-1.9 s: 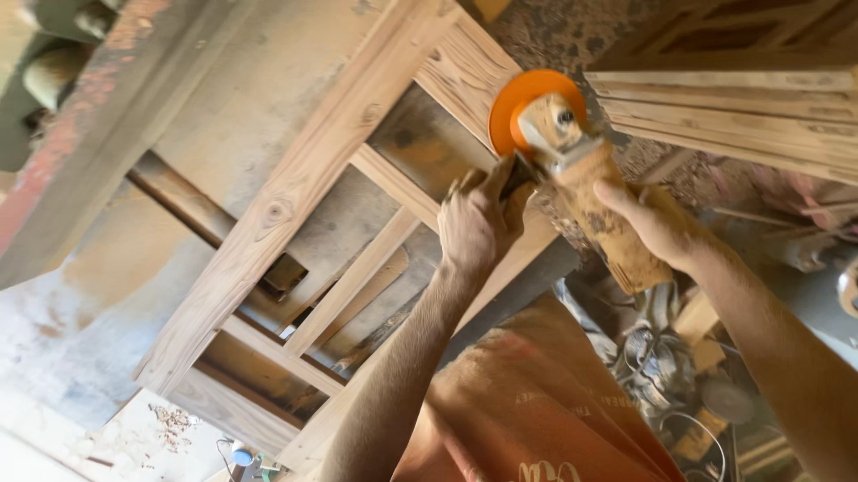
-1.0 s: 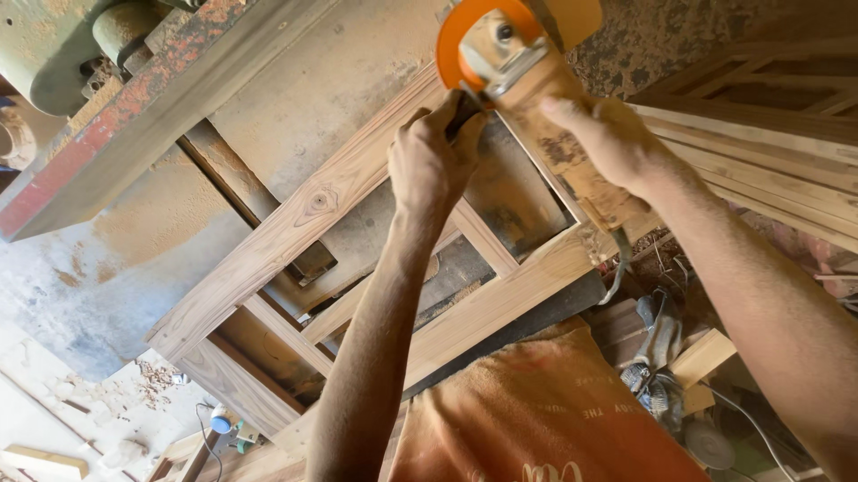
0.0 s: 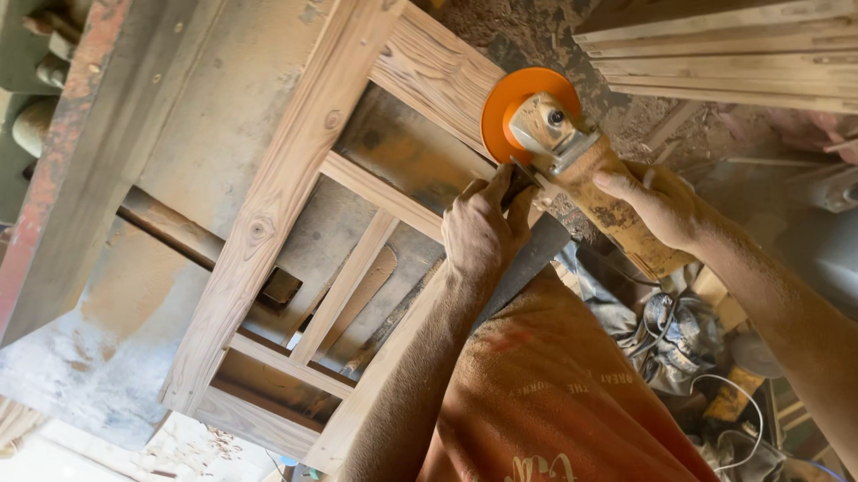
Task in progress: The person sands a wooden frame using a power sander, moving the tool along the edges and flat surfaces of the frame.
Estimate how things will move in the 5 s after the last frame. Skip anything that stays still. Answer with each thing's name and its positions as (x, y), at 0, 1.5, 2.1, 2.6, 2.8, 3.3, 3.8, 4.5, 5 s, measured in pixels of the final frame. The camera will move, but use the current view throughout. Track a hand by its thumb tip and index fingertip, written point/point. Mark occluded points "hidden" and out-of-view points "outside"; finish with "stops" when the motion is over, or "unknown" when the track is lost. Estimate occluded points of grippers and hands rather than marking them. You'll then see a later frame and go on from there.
power sander with orange disc: (590, 174) (636, 194) (746, 148) (733, 58) (760, 36) outside outside (573, 109) (518, 255)
left hand: (529, 190)/(511, 164) (567, 208)/(550, 171) (552, 176)/(562, 129) (599, 150)/(565, 107) (616, 167)/(572, 147) (594, 114)/(511, 118) (489, 12)/(414, 56) (681, 197)/(658, 245) (562, 280)/(547, 302)
right hand: (602, 178)/(589, 180) (659, 199)/(625, 218) (732, 177)/(722, 164) (731, 82)/(704, 98) (763, 63)/(734, 71) outside outside (600, 92)/(578, 76) (523, 256)/(511, 226)

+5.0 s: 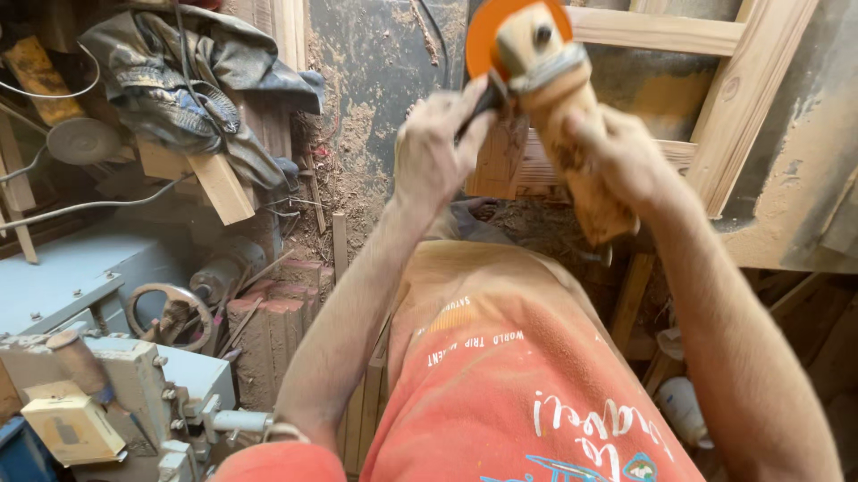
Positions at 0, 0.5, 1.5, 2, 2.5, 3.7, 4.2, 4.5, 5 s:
power sander with orange disc: (560, 110) (535, 181) (632, 226) (578, 231) (726, 251) (596, 236) (767, 279) (794, 337) (660, 399)
left hand: (484, 112)/(478, 74) (475, 189)/(465, 155) (579, 227)/(569, 197) (525, 239)/(517, 208) (687, 229)/(686, 202) (559, 230)/(564, 198) (660, 328)/(645, 263) (671, 376)/(633, 331) (561, 176)/(616, 107)
right hand: (575, 118)/(567, 127) (549, 193)/(545, 184) (648, 245)/(626, 236) (590, 253)/(586, 243) (736, 269)/(702, 259) (599, 266)/(595, 267) (729, 283)/(718, 273) (754, 338)/(741, 320) (669, 409)/(654, 370)

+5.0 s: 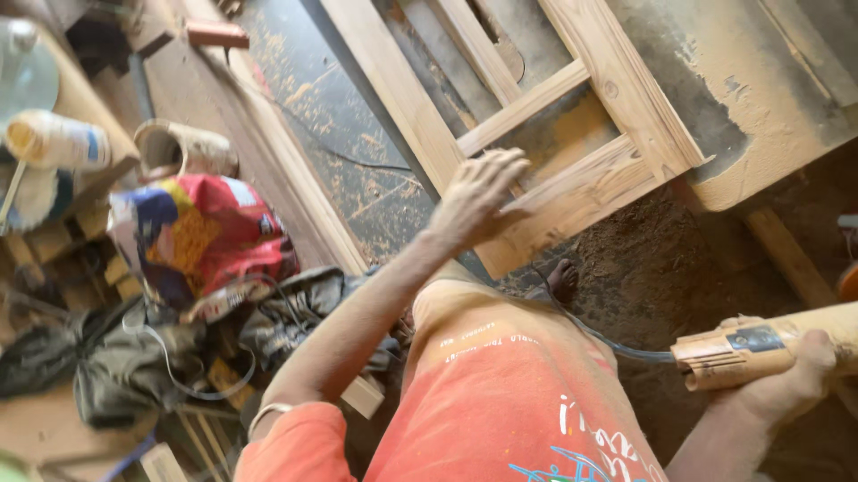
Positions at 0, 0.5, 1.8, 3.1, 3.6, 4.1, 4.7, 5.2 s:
power sander with orange disc: (802, 341) (624, 390) (625, 361) (455, 412) (502, 409) (468, 427) (461, 409) (491, 368)
wooden frame with crossbars: (485, 60) (445, 24) (470, 16) hidden outside (473, 34) (476, 59) (476, 59)
left hand: (533, 222)/(528, 161) (456, 209)/(476, 137) (394, 159)/(448, 101) unknown
right hand: (808, 344)/(779, 316) (621, 395)/(587, 360) (631, 370)/(602, 336) (452, 416)/(466, 380) (487, 405)/(495, 371) (462, 435)/(482, 409) (456, 411)/(477, 385) (485, 368)/(501, 341)

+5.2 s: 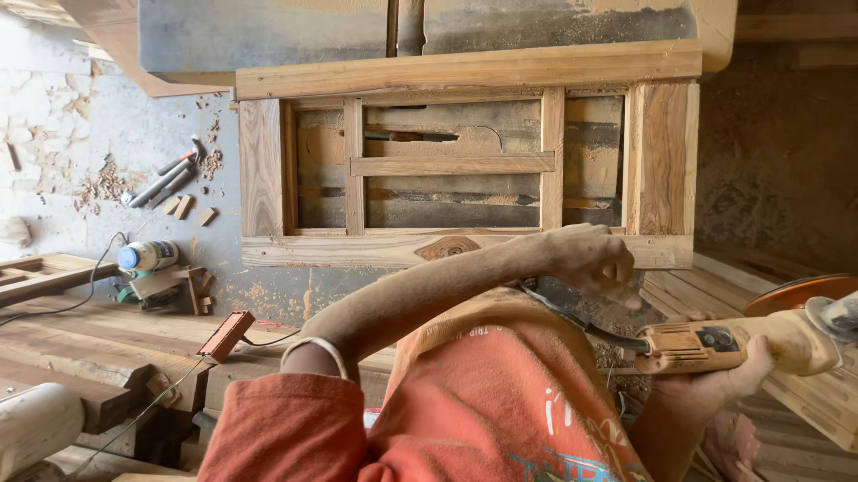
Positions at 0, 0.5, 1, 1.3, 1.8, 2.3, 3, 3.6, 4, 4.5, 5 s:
power sander with orange disc: (764, 341) (763, 337) (693, 301) (510, 224) (258, 238) (254, 186) (311, 95) (283, 82) (406, 80) (549, 77) (688, 84)
left hand: (630, 314)/(611, 298) (657, 365)/(657, 326) (570, 338)/(576, 299) (366, 230)/(352, 198) (223, 274)/(207, 257) (221, 216)/(211, 206) (282, 109)/(273, 104) (250, 92)/(243, 92) (369, 90)/(361, 82) (503, 76)/(490, 69) (641, 78)/(626, 73)
right hand: (765, 347)/(733, 313) (769, 340)/(734, 307) (673, 303)/(673, 295) (486, 253)/(503, 241) (273, 258)/(300, 236) (254, 189)/(296, 194) (287, 83)/(325, 107) (270, 72)/(310, 101) (402, 74)/(429, 103) (560, 74)/(565, 107) (699, 70)/(685, 101)

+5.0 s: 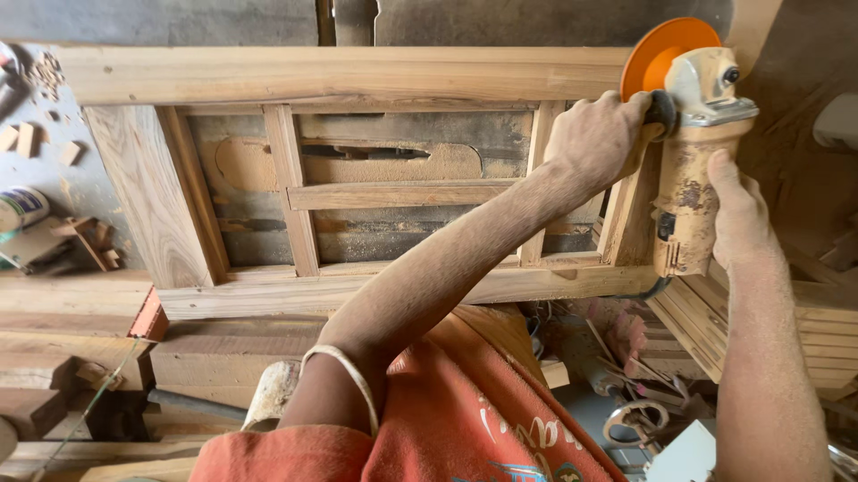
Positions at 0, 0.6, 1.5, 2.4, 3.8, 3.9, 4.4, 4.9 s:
power sander with orange disc: (700, 150) (534, 160) (120, 144) (515, 156) (699, 267) (695, 264) (694, 134) (473, 139)
left hand: (652, 130)/(632, 107) (481, 145)/(467, 122) (65, 150)/(54, 134) (462, 139)/(451, 113) (672, 243)/(658, 218) (671, 239)/(659, 213) (639, 106)/(643, 76) (413, 129)/(397, 105)
right hand: (720, 152)/(688, 154) (541, 164)/(532, 163) (103, 151)/(182, 173) (529, 161)/(522, 163) (708, 278)/(671, 267) (710, 274)/(671, 263) (721, 142)/(680, 140) (475, 142)/(477, 150)

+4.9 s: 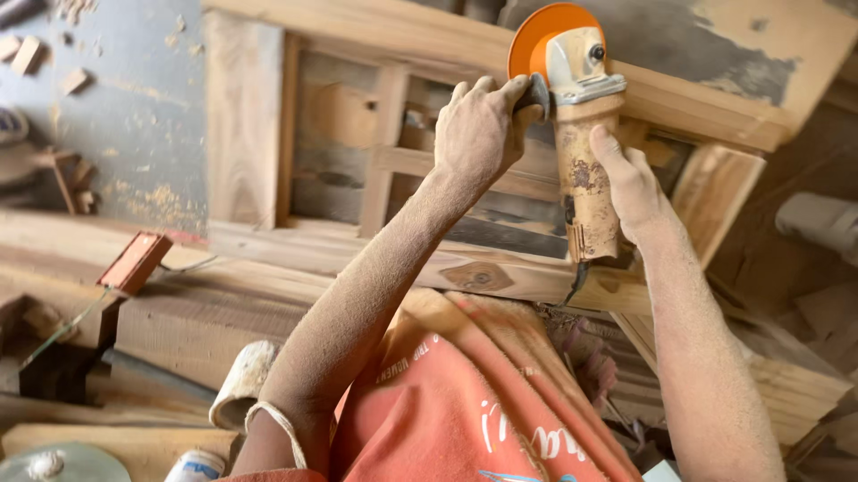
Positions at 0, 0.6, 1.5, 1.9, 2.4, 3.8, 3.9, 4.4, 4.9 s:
power sander with orange disc: (587, 131) (332, 68) (244, 225) (243, 257) (258, 139) (519, 339) (554, 345) (578, 357) (337, 303)
left hand: (536, 110)/(520, 86) (268, 55)/(249, 40) (186, 248)/(180, 226) (201, 289)/(191, 268) (197, 147)/(196, 128) (473, 341)/(465, 312) (514, 340)/(505, 313) (534, 340)/(534, 318) (284, 319)/(275, 292)
right hand: (600, 131)/(572, 147) (315, 50)/(350, 93) (249, 232)/(288, 218) (254, 272)/(292, 251) (245, 127)/(298, 153) (528, 347)/(522, 342) (563, 351)/(546, 339) (590, 358)/(571, 343) (351, 307)/(358, 292)

